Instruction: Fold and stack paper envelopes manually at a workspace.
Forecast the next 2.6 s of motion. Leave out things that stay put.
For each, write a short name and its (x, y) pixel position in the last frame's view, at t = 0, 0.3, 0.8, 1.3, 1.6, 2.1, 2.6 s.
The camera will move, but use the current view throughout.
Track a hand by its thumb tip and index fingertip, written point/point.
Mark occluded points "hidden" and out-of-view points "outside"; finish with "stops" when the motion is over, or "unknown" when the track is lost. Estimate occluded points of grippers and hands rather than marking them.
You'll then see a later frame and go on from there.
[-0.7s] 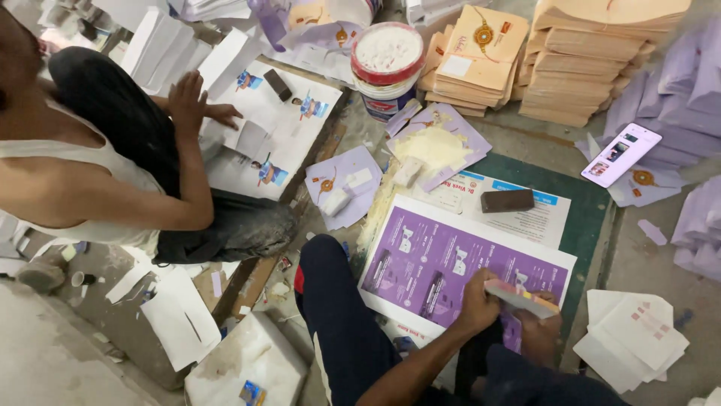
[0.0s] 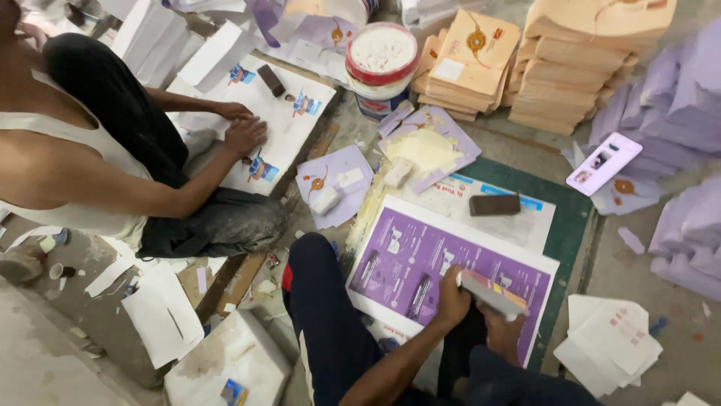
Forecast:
stack of white paper envelopes: (492, 294) (497, 282) (471, 279) (464, 256) (457, 260) (449, 258) (444, 261)
left hand: (466, 289)/(466, 282) (469, 277)/(469, 269) (435, 249)/(456, 261) (438, 260)/(425, 266) (437, 267)/(432, 276) (430, 280)/(417, 288) (423, 271)/(413, 281)
right hand: (481, 303)/(491, 300) (483, 296)/(499, 284) (475, 303)/(474, 280) (456, 282)/(464, 266) (461, 286)/(467, 267) (435, 283)/(434, 270) (427, 289)/(433, 272)

